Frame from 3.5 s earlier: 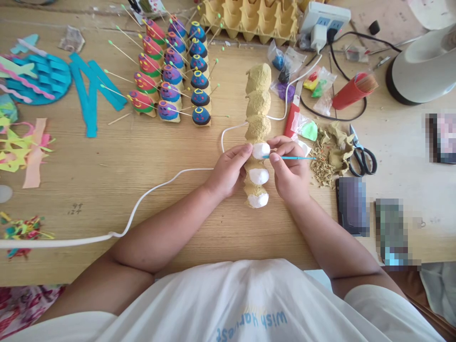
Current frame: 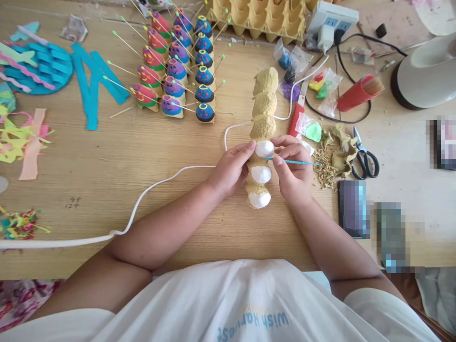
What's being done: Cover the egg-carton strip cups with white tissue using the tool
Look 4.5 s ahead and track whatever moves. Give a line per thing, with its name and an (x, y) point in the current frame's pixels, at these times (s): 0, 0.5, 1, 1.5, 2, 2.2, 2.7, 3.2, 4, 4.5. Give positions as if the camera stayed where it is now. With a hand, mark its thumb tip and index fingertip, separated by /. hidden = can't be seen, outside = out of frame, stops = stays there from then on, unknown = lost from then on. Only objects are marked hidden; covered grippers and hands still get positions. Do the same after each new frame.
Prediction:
left hand: (259, 130)/(267, 146) (258, 130)/(267, 148) (259, 132)/(266, 150) (259, 139)/(261, 154) stops

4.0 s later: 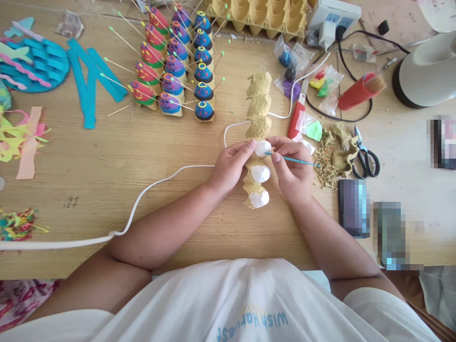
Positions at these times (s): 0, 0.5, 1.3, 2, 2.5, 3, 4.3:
left hand: (258, 132)/(261, 153) (257, 129)/(262, 151) (257, 130)/(261, 153) (259, 141)/(259, 154) (261, 142)/(260, 158) (265, 144)/(260, 162) (265, 145)/(259, 163)

